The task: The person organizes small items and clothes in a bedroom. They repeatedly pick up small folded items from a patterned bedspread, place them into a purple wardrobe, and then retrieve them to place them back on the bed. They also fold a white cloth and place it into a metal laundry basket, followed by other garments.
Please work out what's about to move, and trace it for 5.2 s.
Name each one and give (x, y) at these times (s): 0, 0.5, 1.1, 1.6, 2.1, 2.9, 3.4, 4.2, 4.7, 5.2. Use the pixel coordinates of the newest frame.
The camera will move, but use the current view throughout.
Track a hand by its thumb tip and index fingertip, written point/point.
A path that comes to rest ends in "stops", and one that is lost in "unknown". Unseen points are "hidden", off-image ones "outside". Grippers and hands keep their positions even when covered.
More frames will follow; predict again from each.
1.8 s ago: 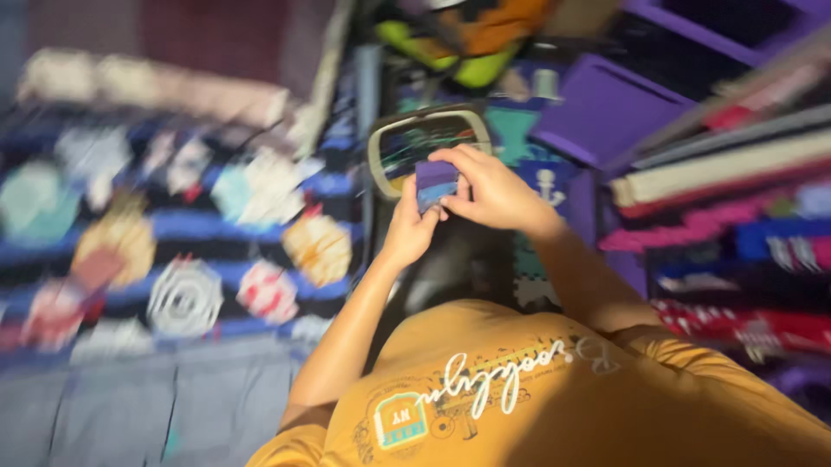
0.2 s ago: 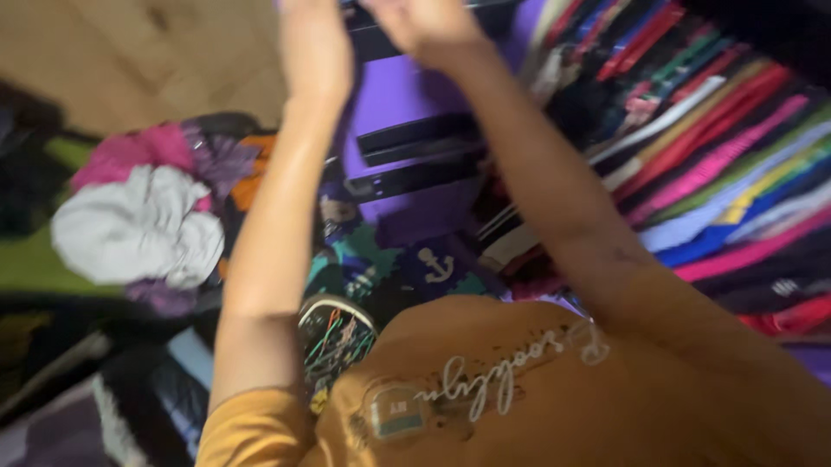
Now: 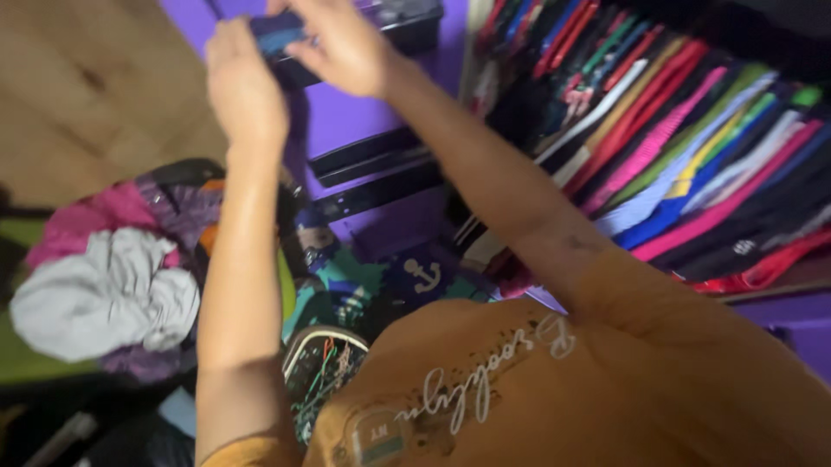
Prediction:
small blue and purple box: (275, 34) (270, 43) (263, 50) (284, 31) (275, 37) (261, 58) hidden hidden hidden hidden
left hand: (254, 58)/(243, 19) (255, 67)/(238, 32) (288, 108)/(231, 43) (311, 90)/(266, 20) (300, 84)/(268, 25) (308, 156)/(256, 122) (359, 444)/outside outside outside outside
right hand: (292, 50)/(292, 24) (285, 43)/(295, 32) (301, 72)/(278, 21) (333, 78)/(310, 20) (319, 68)/(291, 7) (299, 160)/(268, 121) (345, 414)/(304, 424) outside outside outside

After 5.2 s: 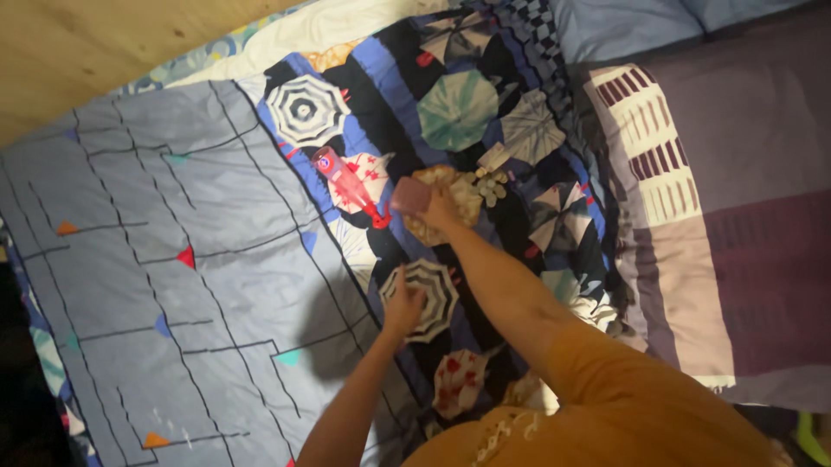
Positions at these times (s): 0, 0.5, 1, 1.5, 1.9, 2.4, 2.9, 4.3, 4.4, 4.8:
pink wallet: (410, 197) (413, 235) outside outside outside outside outside outside outside hidden
left hand: (422, 292)/(400, 267) (420, 330)/(400, 305) outside outside outside outside outside outside outside outside
right hand: (414, 204)/(428, 182) (414, 244)/(426, 225) outside outside outside outside outside outside outside outside

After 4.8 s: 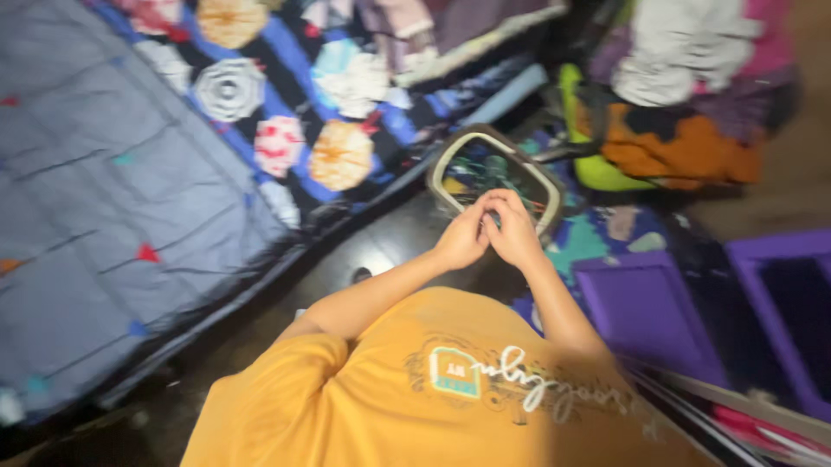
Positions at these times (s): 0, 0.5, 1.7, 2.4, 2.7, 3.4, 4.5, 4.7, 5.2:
small purple bottle: hidden hidden outside (312, 28) (327, 55) (477, 235) outside outside outside
left hand: (488, 231)/(493, 204) (320, 184)/(306, 151) (264, 61)/(259, 54) (287, 35)/(285, 15) (325, 97)/(328, 97) (456, 243)/(466, 229) outside (830, 342)/(825, 320) outside
right hand: (487, 222)/(487, 210) (305, 175)/(297, 160) outside (290, 26)/(295, 28) (314, 58)/(323, 57) (473, 237)/(485, 232) (824, 375)/outside (819, 375)/outside outside

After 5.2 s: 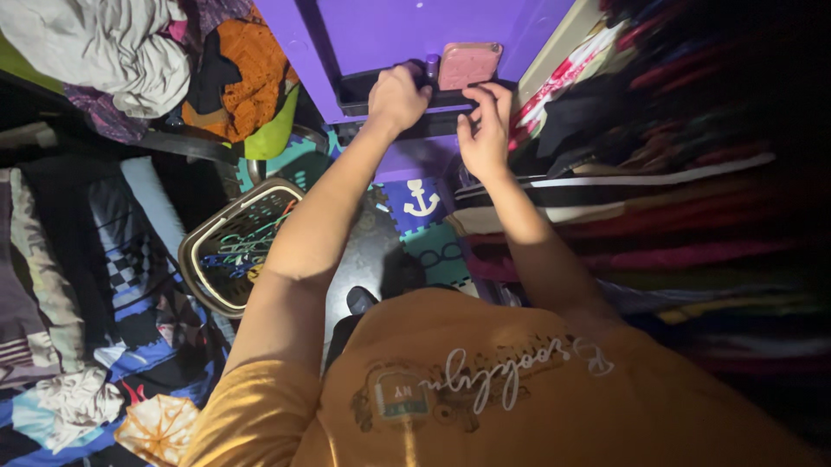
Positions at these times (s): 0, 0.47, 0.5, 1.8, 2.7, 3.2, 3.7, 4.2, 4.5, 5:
left hand: (428, 91)/(419, 74) (366, 242)/(352, 213) (359, 258)/(344, 230) outside outside outside outside outside outside outside
right hand: (462, 121)/(464, 94) (366, 198)/(357, 182) (356, 208)/(345, 193) outside outside outside outside outside outside outside

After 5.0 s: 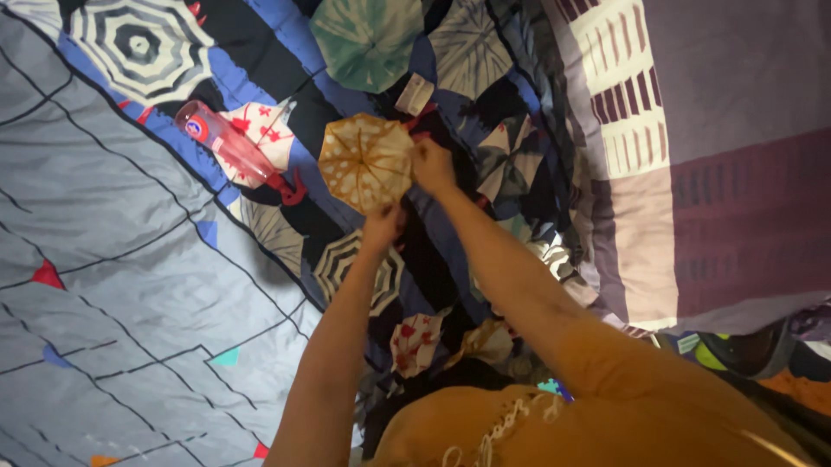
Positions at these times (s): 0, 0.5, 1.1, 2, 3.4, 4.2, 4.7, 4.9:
handful of coins: hidden (405, 221) (387, 252) (367, 244) (343, 259) (394, 266) (366, 269) (370, 283)
left hand: (398, 204)/(401, 201) (394, 179)/(420, 174) (369, 215)/(385, 212) (346, 225)/(369, 206) (320, 251)/(335, 209) (395, 241)/(405, 247) (354, 241)/(371, 243) (359, 263)/(369, 279)
right hand: (409, 150)/(413, 150) (391, 222)/(398, 216) (383, 262)/(382, 257) (397, 254)/(398, 242) (448, 172)/(451, 164) (412, 233)/(406, 224) (452, 147)/(453, 130) (442, 112)/(452, 82)

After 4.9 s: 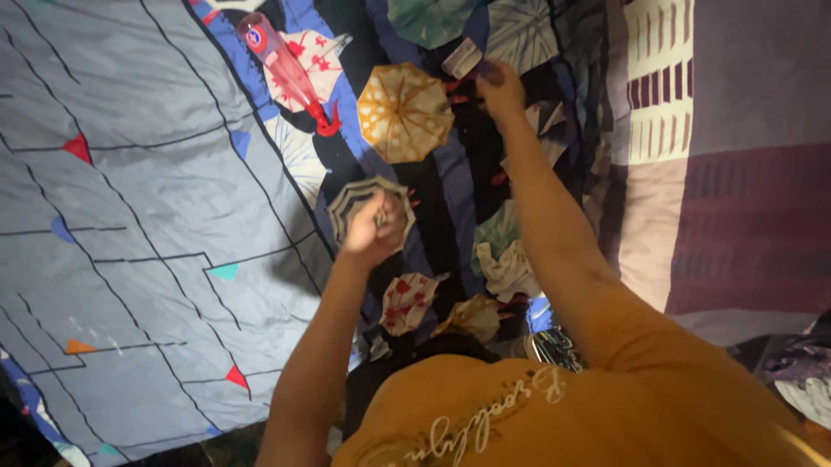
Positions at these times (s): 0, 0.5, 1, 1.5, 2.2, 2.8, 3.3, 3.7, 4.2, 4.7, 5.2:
handful of coins: (384, 214) hidden hidden hidden hidden outside outside outside hidden hidden hidden
small white and lilac packet: (462, 58) (427, 97) (537, 323) outside outside outside outside outside hidden hidden hidden
left hand: (379, 191)/(385, 208) (394, 228)/(398, 237) (485, 299)/(495, 273) outside outside outside outside outside outside outside outside
right hand: (480, 83)/(495, 58) (439, 96)/(441, 90) (537, 308)/(542, 290) outside outside outside outside outside outside outside outside

